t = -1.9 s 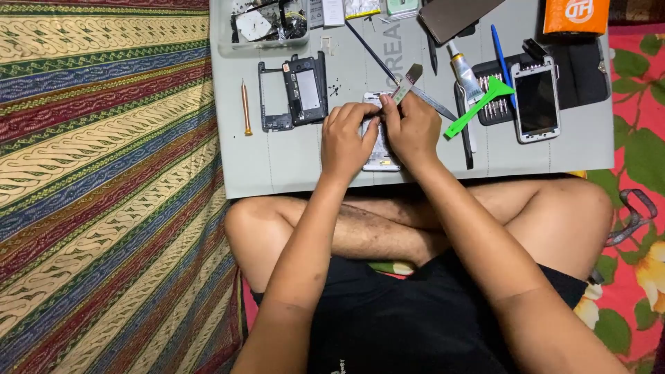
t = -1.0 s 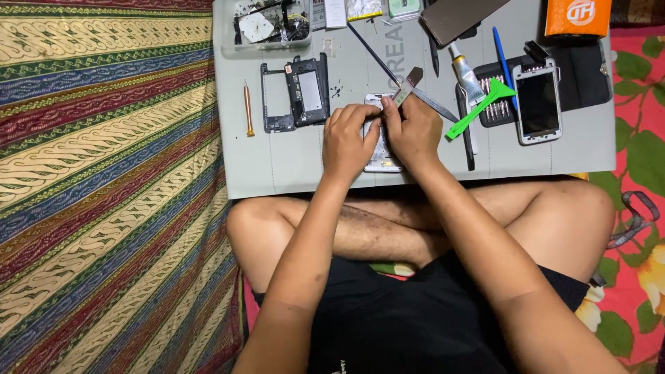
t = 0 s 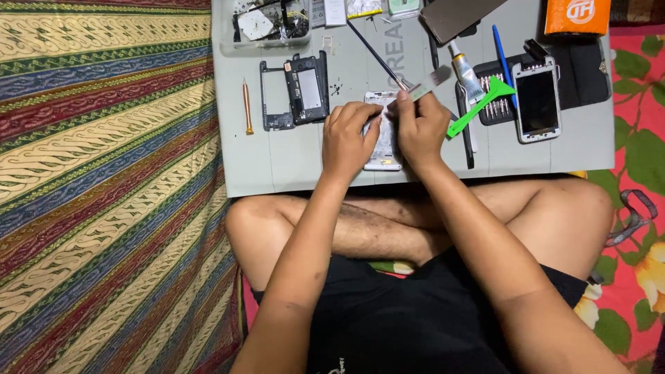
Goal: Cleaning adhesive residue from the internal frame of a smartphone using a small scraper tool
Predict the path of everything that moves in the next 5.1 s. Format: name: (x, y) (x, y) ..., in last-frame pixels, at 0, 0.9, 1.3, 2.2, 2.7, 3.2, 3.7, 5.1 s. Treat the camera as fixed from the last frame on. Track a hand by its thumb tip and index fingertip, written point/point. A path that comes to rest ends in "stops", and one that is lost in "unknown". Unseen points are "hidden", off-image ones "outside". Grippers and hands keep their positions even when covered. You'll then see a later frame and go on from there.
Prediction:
flat metal scraper tool: (420, 91) (406, 88) stops

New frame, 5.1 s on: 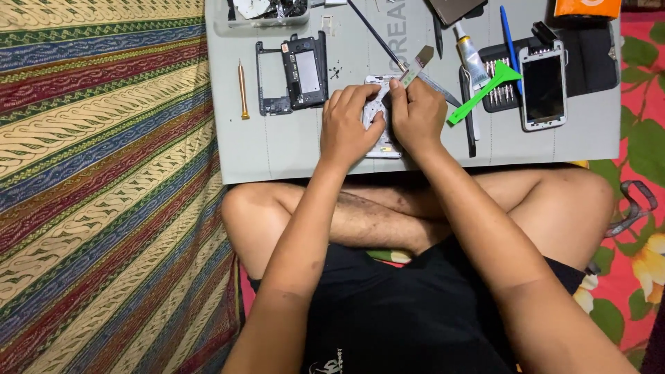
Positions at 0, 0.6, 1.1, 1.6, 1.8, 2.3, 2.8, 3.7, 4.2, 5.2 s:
flat metal scraper tool: (409, 76) (406, 77) (405, 79) (405, 79) (405, 78) (426, 74) (427, 73) (404, 76) (424, 81) (413, 108)
left hand: (380, 115)/(379, 90) (380, 116)/(379, 89) (379, 115)/(379, 89) (379, 116)/(379, 91) (379, 115)/(379, 90) (378, 111)/(378, 105) (376, 97)/(373, 96) (368, 98)/(371, 97) (362, 94)/(362, 90) (358, 92)/(359, 87)
right hand: (394, 81)/(402, 104) (389, 82)/(401, 107) (390, 84)/(400, 108) (387, 85)/(401, 109) (386, 85)/(402, 110) (409, 73)/(406, 101) (408, 73)/(405, 102) (388, 83)/(403, 112) (405, 81)/(406, 68) (404, 116)/(392, 102)

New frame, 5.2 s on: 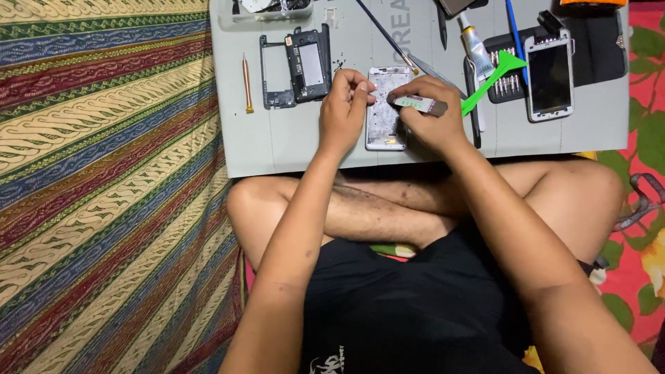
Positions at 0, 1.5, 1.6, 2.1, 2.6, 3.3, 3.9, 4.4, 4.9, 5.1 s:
left hand: (363, 87)/(363, 83) (360, 91)/(355, 86) (365, 92)/(358, 88) (362, 95)/(350, 86) (362, 97)/(349, 85) (352, 94)/(342, 84) (376, 104)/(379, 103) (369, 97)/(372, 94) stops
right hand: (408, 111)/(396, 98) (409, 112)/(399, 98) (407, 111)/(396, 98) (402, 109)/(393, 95) (395, 109)/(390, 92) (397, 111)/(389, 93) (400, 109)/(392, 98) (392, 114)/(385, 102) (392, 114)/(383, 104) (391, 113)/(384, 96)

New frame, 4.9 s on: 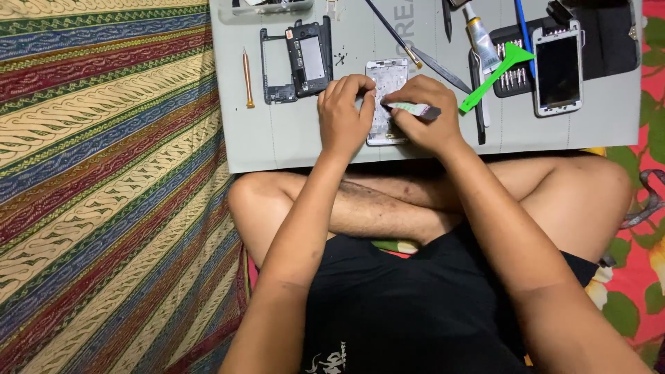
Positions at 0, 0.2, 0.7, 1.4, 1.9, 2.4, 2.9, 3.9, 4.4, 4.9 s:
flat metal scraper tool: (412, 108) (409, 105) (407, 106) (421, 101) (419, 100) (412, 100) (411, 101) (393, 129) (386, 124) (386, 123)
left hand: (371, 93)/(372, 90) (371, 94)/(372, 91) (365, 88)/(367, 84) (377, 94)/(377, 91) (374, 94)/(377, 94) (377, 100)/(386, 87) (378, 103)/(376, 96) (362, 96)/(374, 75) (363, 99)/(375, 80) (367, 99)/(375, 81)
right hand: (394, 108)/(385, 98) (392, 107)/(385, 90) (391, 106)/(385, 94) (403, 94)/(400, 77) (402, 95)/(399, 77) (401, 95)/(397, 76) (398, 98)/(394, 78) (385, 117)/(389, 111) (379, 104)/(379, 107) (380, 101)/(381, 105)

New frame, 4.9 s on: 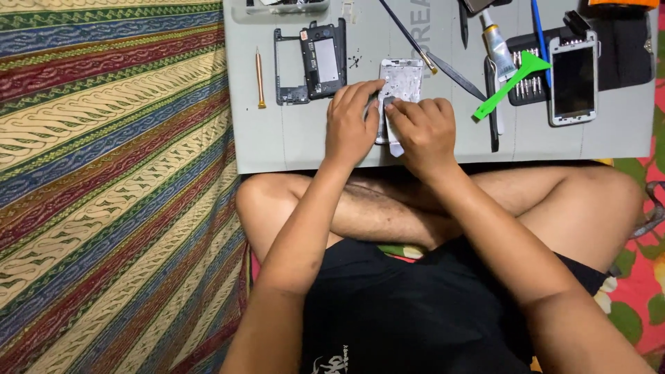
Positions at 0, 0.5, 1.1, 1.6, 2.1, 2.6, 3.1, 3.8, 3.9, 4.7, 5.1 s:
flat metal scraper tool: (394, 128) (396, 127) (423, 101) (439, 96) stops
left hand: (375, 103)/(384, 85) (375, 102)/(384, 85) (377, 101)/(385, 83) (388, 96)/(384, 97) (374, 88)/(374, 86) (391, 93)/(386, 95) (395, 95)/(391, 93) (359, 55)/(354, 54) (340, 51)/(346, 29) (386, 102)/(393, 95) (386, 93)/(389, 91)
right hand: (389, 106)/(389, 109) (393, 104)/(391, 108) (411, 95)/(411, 91) (418, 93)/(421, 87) stops

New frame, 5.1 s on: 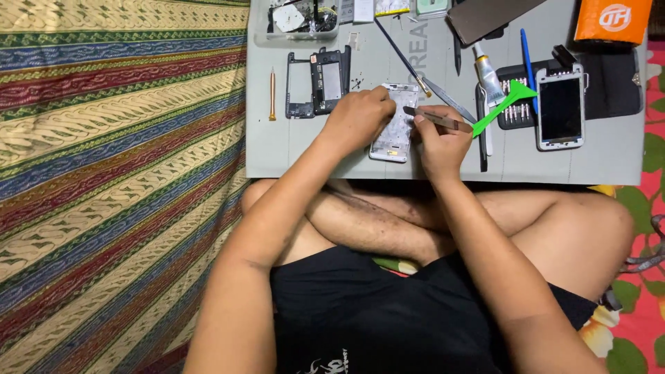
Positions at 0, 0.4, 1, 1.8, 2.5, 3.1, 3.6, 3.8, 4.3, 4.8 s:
flat metal scraper tool: (437, 119) (437, 121) (431, 120) (428, 121) (428, 122) (429, 124) (429, 121) (430, 121) (427, 121) (419, 121)
left hand: (386, 114)/(389, 113) (390, 107)/(386, 106) (353, 92)/(360, 84) (383, 119)/(383, 116) (387, 122)/(386, 119) (376, 130)/(377, 127) (379, 115)/(380, 122) (351, 94)/(358, 97) (354, 101)/(360, 80) (364, 111)/(374, 101)
right hand: (418, 118)/(419, 111) (415, 120)/(418, 113) (412, 119)/(415, 112) (409, 120)/(412, 114) (409, 121)/(412, 115) (411, 121)/(414, 116) (413, 120)/(414, 115) (412, 120)/(415, 113) (409, 123)/(410, 115) (402, 118)/(401, 110)

